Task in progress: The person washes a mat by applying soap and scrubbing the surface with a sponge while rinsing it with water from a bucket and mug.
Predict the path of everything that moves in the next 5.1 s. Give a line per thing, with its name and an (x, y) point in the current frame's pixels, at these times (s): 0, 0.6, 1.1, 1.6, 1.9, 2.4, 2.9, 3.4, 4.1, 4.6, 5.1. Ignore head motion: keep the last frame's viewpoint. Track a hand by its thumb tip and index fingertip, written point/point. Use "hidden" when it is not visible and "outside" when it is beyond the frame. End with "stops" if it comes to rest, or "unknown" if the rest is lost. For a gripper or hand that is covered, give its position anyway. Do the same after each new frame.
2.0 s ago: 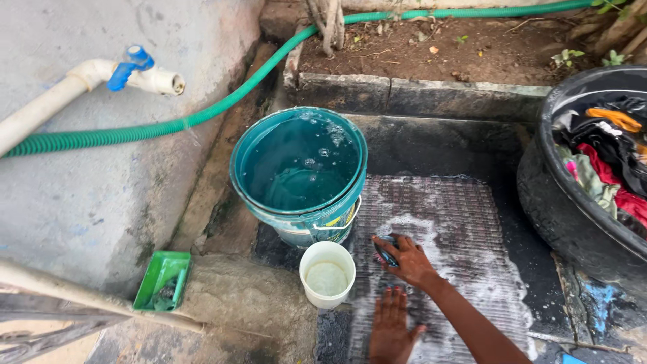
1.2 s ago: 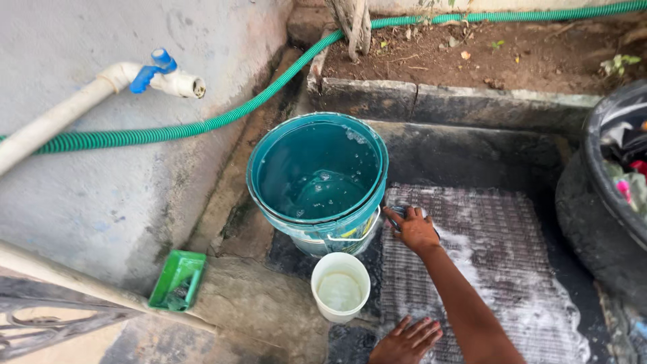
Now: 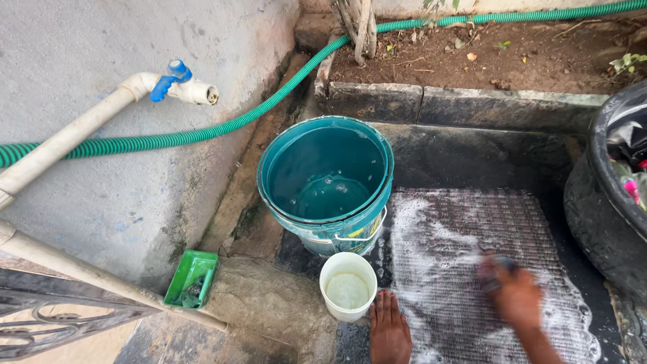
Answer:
dark woven mat: (480, 278) (480, 278) (488, 293) (487, 293) (491, 295) (495, 299) (496, 302) (495, 291) (487, 275) (480, 260) (476, 260)
oval scrub brush: (497, 273) (466, 270) (413, 277) (467, 274) (457, 290) (435, 303) (550, 299) (504, 268) (469, 220) (408, 240) (405, 269)
left hand: (403, 317)/(391, 295) (396, 311)/(386, 290) (402, 310)/(389, 287) (400, 310)/(387, 287) (399, 309)/(387, 287) (399, 311)/(388, 290) (399, 310)/(387, 289) (418, 318)/(403, 288) (414, 319)/(400, 290) (416, 320)/(405, 292) (415, 323)/(402, 302)
right hand: (490, 281)/(491, 253) (460, 280)/(470, 258) (404, 289)/(403, 258) (467, 270)/(465, 249) (459, 300)/(442, 271) (438, 317)/(426, 285) (539, 307)/(542, 274) (503, 276)/(498, 256) (473, 234)/(457, 206) (420, 250)/(391, 235) (405, 280)/(380, 262)

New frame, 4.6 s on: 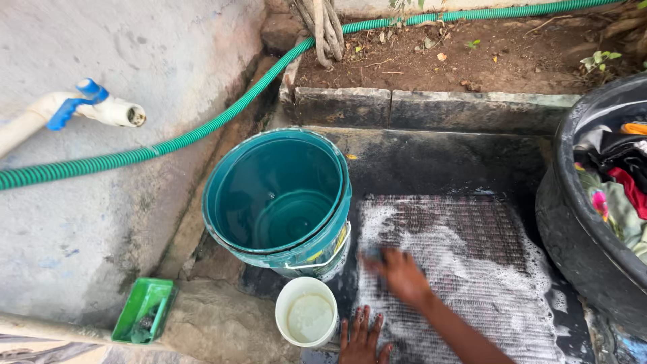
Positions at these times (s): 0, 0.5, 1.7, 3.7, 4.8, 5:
dark woven mat: (453, 283) (453, 281) (451, 293) (461, 338) (469, 328) (464, 326)
oval scrub brush: (380, 259) (376, 292) (509, 249) (463, 268) (365, 268) (389, 258)
left hand: (390, 343)/(379, 313) (390, 344)/(378, 321) (395, 299)/(382, 278) (382, 352)/(374, 326) stops
right hand: (393, 268)/(363, 254) (376, 303)/(349, 285) (486, 256)/(507, 230) (451, 282)/(451, 250) (358, 285)/(354, 254) (381, 272)/(388, 244)

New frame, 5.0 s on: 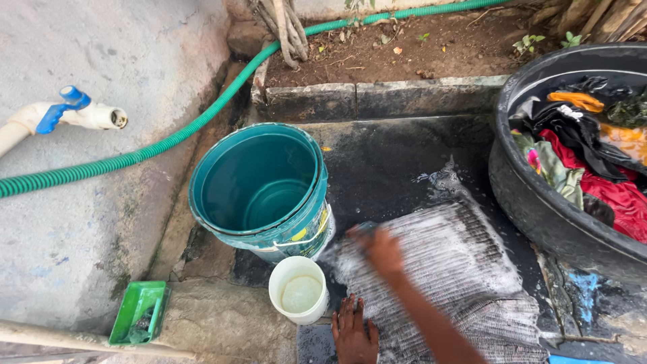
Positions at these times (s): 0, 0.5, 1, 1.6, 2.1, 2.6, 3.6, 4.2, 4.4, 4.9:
dark woven mat: (440, 288) (440, 290) (438, 288) (434, 290) (438, 296) (440, 305) (423, 333) (408, 356) (407, 345) (403, 339)
oval scrub brush: (366, 235) (353, 246) (403, 220) (432, 224) (380, 260) (384, 280) (488, 300) (505, 359) (498, 337) (494, 358)
left hand: (367, 322)/(357, 301) (369, 323)/(359, 303) (367, 320)/(359, 302) (368, 322)/(358, 301) (367, 319)/(358, 300) (370, 322)/(362, 302) (450, 352)/(459, 337) outside/(454, 328) outside/(445, 332) outside/(443, 332)
right hand: (360, 249)/(364, 222) (355, 264)/(346, 235) (387, 231)/(395, 204) (413, 234)/(419, 210) (373, 279)/(369, 251) (371, 290)/(374, 262) (463, 306)/(474, 276) outside/(474, 333) (488, 356)/(461, 320) outside/(460, 337)

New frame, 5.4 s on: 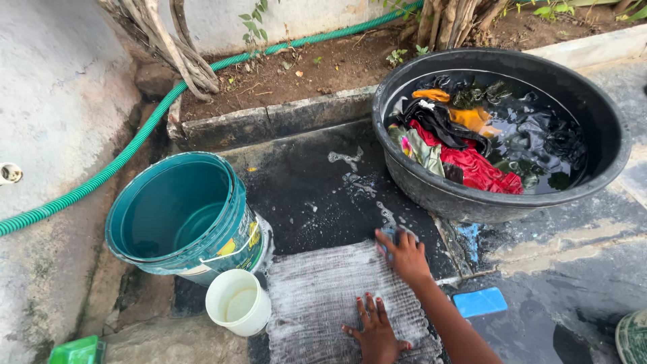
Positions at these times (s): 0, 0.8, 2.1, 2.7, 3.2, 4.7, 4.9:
dark woven mat: (344, 308) (343, 303) outside (300, 237) (339, 281) (316, 289) (316, 289)
oval scrub brush: (391, 242) (423, 239) (457, 265) stops
blue soap bar: (479, 302) (479, 302) (479, 302) (479, 302) (479, 302) (363, 279) (365, 279)
white plastic mug: (238, 301) (238, 301) (238, 301) (238, 301) (238, 301) (329, 341) (301, 338)
left hand: (413, 346)/(374, 301) (409, 338)/(372, 296) (288, 231)/(294, 227) (272, 198)/(278, 191) (358, 330)/(364, 319) (350, 308)/(355, 298) (316, 316)/(321, 298)
right hand: (388, 257)/(378, 233) (414, 251)/(414, 223) (390, 233)/(386, 208) (421, 181)/(415, 164) (465, 304)/(459, 293) (355, 256)/(346, 268) (362, 232)/(357, 251)

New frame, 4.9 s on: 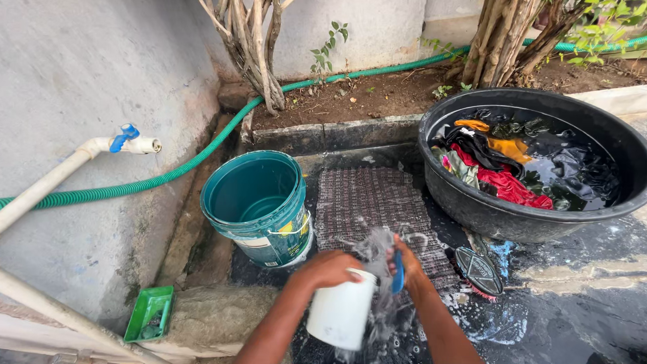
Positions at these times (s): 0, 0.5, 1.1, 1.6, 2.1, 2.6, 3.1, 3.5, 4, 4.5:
dark woven mat: (374, 222) (374, 222) (385, 240) (393, 242) (386, 231) (388, 232) (390, 231) (385, 227) (383, 226) (383, 233)
blue soap bar: (397, 272) (441, 295) (465, 309) (375, 303) (437, 253) (439, 269) (393, 278) (405, 241) (355, 257) (426, 256)
white plastic mug: (342, 306) (291, 264) stops
left hand: (358, 282)/(363, 272) (313, 288)/(315, 276) (359, 323)/(364, 315) (360, 329)/(347, 307) (359, 326)/(342, 306) stops
right hand: (397, 232)/(392, 249) (434, 270)/(458, 264) (460, 287)/(465, 277) (361, 309)/(363, 290) (430, 260)/(438, 244) (363, 285)/(361, 266) (375, 288)/(374, 270) (402, 254)/(400, 247) (340, 268)/(338, 250) (415, 263)/(418, 252)

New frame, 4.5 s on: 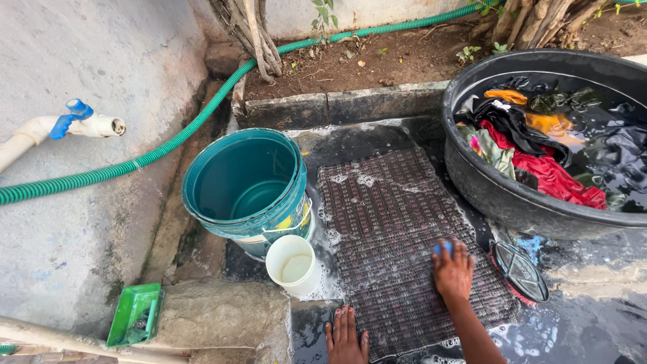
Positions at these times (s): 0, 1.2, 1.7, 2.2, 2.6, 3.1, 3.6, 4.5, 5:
blue soap bar: (445, 252) (417, 320) (402, 316) (424, 317) (436, 301) (408, 315) (359, 278) (476, 293) (413, 330)
left hand: (364, 331)/(348, 311) (367, 353)/(353, 330) (365, 356)/(352, 332) (365, 354)/(353, 331) (365, 352)/(354, 329) (373, 356)/(350, 330) (369, 353)/(346, 332) (369, 352)/(355, 329) (372, 353)/(357, 331)
right hand: (432, 260)/(435, 246) (442, 300)/(436, 283) (396, 328)/(387, 310) (418, 329)/(405, 297) (442, 317)/(433, 296) (405, 329)/(399, 317) (352, 288)/(340, 276) (474, 300)/(470, 285) (420, 350)/(414, 334)

